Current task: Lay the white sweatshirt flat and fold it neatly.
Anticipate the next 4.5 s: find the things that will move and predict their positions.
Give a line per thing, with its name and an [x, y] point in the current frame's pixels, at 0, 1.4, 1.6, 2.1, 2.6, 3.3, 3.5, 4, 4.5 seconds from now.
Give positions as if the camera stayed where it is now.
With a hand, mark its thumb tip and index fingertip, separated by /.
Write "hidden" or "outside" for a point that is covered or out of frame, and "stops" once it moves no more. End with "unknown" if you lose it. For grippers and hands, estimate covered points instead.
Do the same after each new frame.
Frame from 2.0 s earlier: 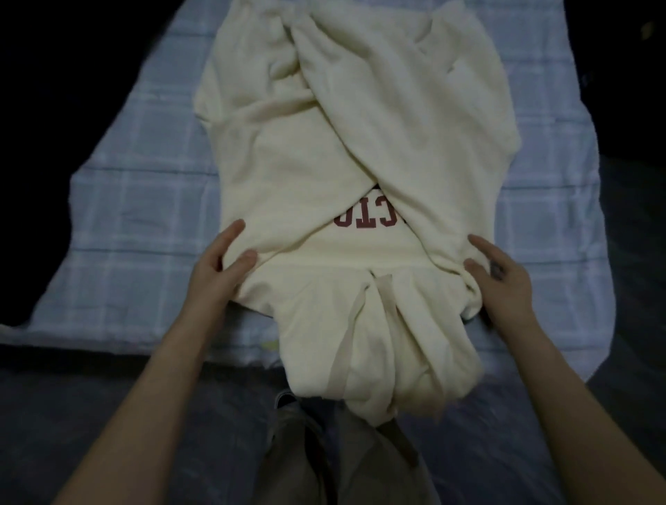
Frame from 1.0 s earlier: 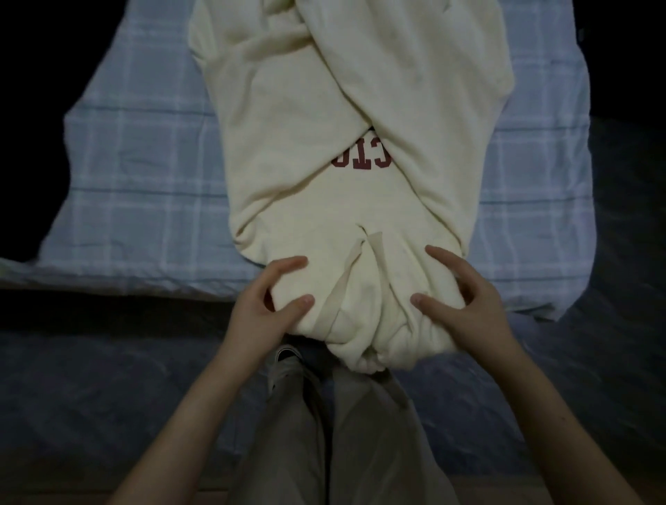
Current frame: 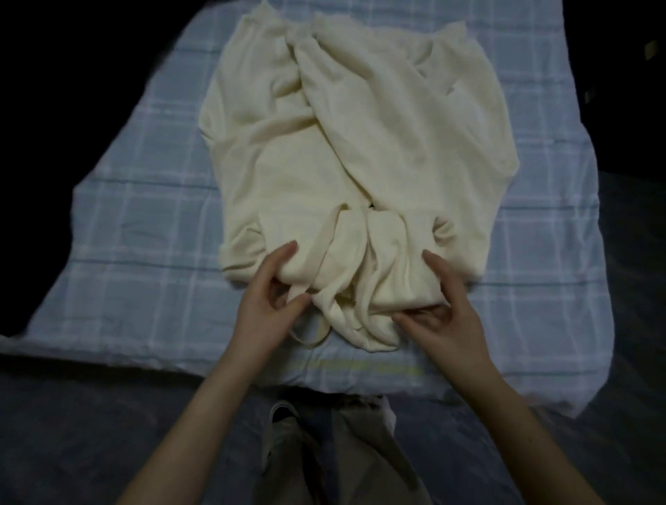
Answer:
white hooded sweatshirt: [359, 172] [360, 148] [358, 154] [360, 142] [358, 142] [360, 145] [359, 149] [363, 186] [361, 196]
left hand: [309, 295]/[295, 246] [329, 116]/[329, 109] [331, 111]/[329, 111] [342, 87]/[337, 55] [318, 153]/[309, 118] [266, 249]/[251, 220] [246, 239]/[240, 219] [249, 281]/[231, 249] [347, 153]/[347, 129]
right hand: [397, 312]/[426, 253] [392, 114]/[394, 97] [384, 111]/[384, 102] [395, 67]/[398, 36] [385, 158]/[386, 125] [442, 243]/[458, 219] [456, 249]/[464, 234] [454, 289]/[472, 260] [382, 144]/[382, 116]

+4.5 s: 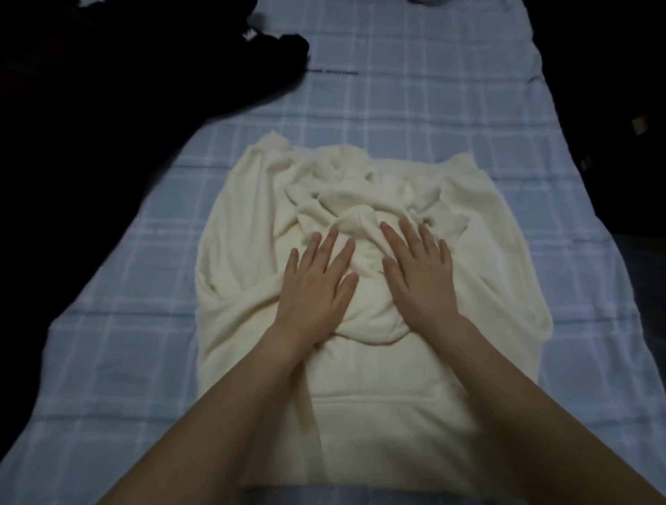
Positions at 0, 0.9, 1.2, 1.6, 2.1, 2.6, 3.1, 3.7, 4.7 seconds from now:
white hooded sweatshirt: [369, 318] [368, 279] [364, 291] [364, 291] [364, 291] [371, 302] [378, 285] [362, 215] [365, 201]
left hand: [351, 273]/[350, 242] [255, 145]/[252, 138] [302, 180]/[306, 159] [300, 176]/[299, 157] [246, 441]/[223, 394] [223, 468]/[208, 423] [204, 411]/[197, 386] [248, 152]/[233, 140] [347, 175]/[348, 155]
right hand: [389, 259]/[386, 227] [458, 165]/[459, 157] [424, 186]/[416, 171] [439, 186]/[437, 166] [479, 451]/[484, 409] [502, 473]/[520, 421] [556, 397]/[547, 368] [483, 171]/[486, 157] [378, 169]/[376, 154]

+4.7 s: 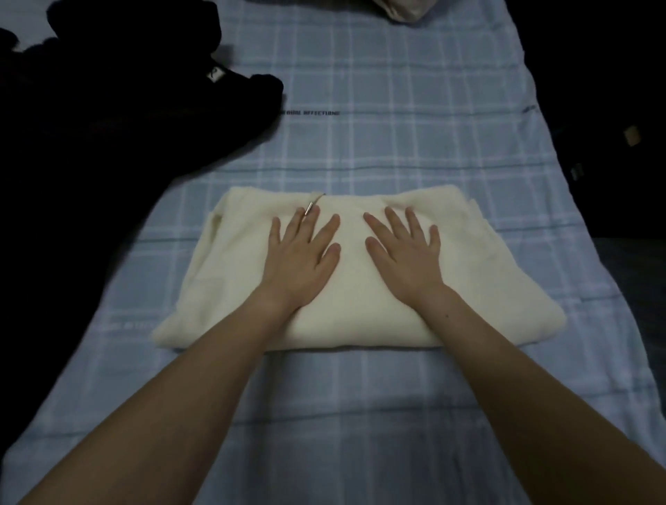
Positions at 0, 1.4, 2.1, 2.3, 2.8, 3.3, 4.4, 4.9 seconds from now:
white hooded sweatshirt: [356, 271] [348, 277] [354, 288] [352, 286] [365, 285] [378, 291] [603, 364] [604, 389]
left hand: [334, 245]/[334, 217] [206, 312]/[196, 296] [202, 325]/[174, 303] [203, 349]/[141, 353] [363, 305]/[292, 303] [366, 323]/[300, 306] [570, 323]/[531, 262] unknown
right hand: [369, 238]/[365, 214] [336, 280]/[331, 248] [337, 283]/[332, 251] [354, 288]/[344, 254] [358, 237]/[327, 209] [394, 246]/[346, 213] [661, 359]/[650, 301] outside

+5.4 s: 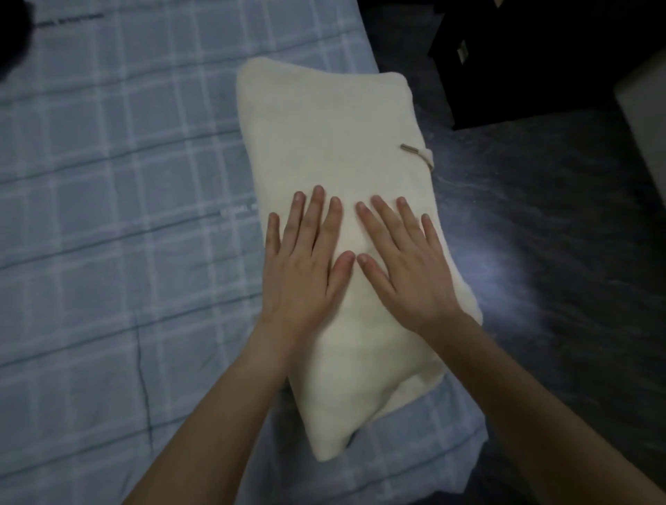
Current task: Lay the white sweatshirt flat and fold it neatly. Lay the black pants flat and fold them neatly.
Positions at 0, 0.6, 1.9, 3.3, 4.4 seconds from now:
black pants: [12, 36] [12, 36] [12, 36] [12, 36] outside
left hand: [346, 250]/[330, 201] [330, 241]/[313, 172] unknown
right hand: [365, 252]/[367, 204] [373, 257]/[382, 173] unknown

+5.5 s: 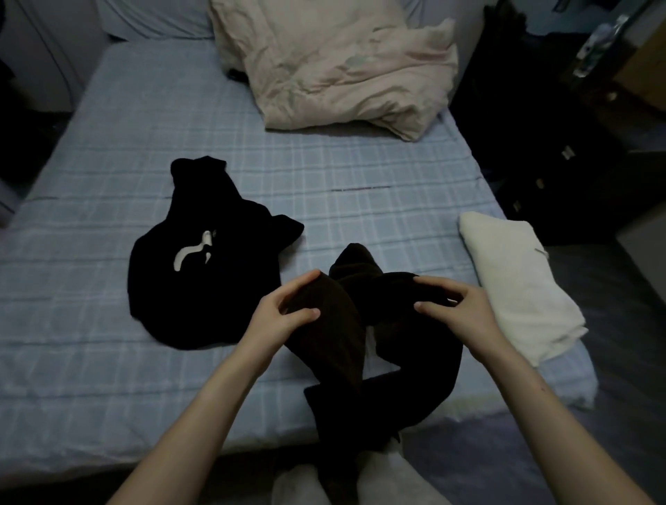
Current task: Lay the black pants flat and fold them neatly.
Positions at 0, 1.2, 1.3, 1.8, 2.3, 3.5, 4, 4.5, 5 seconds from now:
black pants: [380, 338] [413, 132] [409, 137] [373, 258] [377, 268] [377, 224] [372, 249] [372, 249] [376, 264]
left hand: [319, 314]/[319, 272] [362, 110]/[358, 59] [363, 138]/[360, 91] [349, 319]/[348, 289] [366, 312]/[360, 288] [327, 201]/[311, 189] [371, 238]/[364, 227] [402, 271]/[390, 253] [411, 309]/[400, 284]
right hand: [415, 306]/[415, 279] [447, 76]/[448, 45] [445, 99]/[445, 69] [401, 302]/[397, 287] [399, 294]/[393, 279] [409, 181]/[412, 171] [379, 233]/[375, 222] [433, 268]/[430, 259] [443, 290]/[441, 287]

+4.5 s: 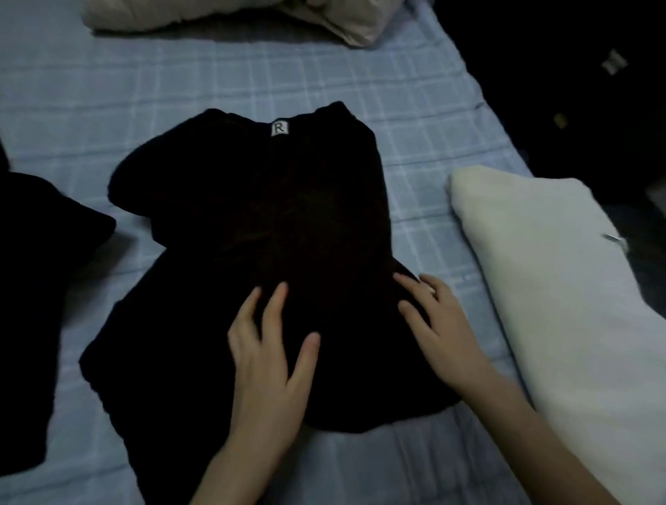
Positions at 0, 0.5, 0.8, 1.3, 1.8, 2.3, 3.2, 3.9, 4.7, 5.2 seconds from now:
black pants: [265, 271] [279, 295] [286, 315] [300, 338] [313, 347] [325, 368] [383, 446] [383, 447] [383, 447] [232, 396]
left hand: [314, 338]/[284, 286] [343, 428]/[308, 375] [351, 478]/[315, 407] outside/[342, 448] outside outside outside outside outside outside
right hand: [401, 302]/[394, 277] [425, 361]/[419, 347] [478, 402]/[463, 431] [509, 461]/[503, 429] outside/[484, 489] outside outside outside/[497, 488] outside/[308, 493] outside/[185, 484]

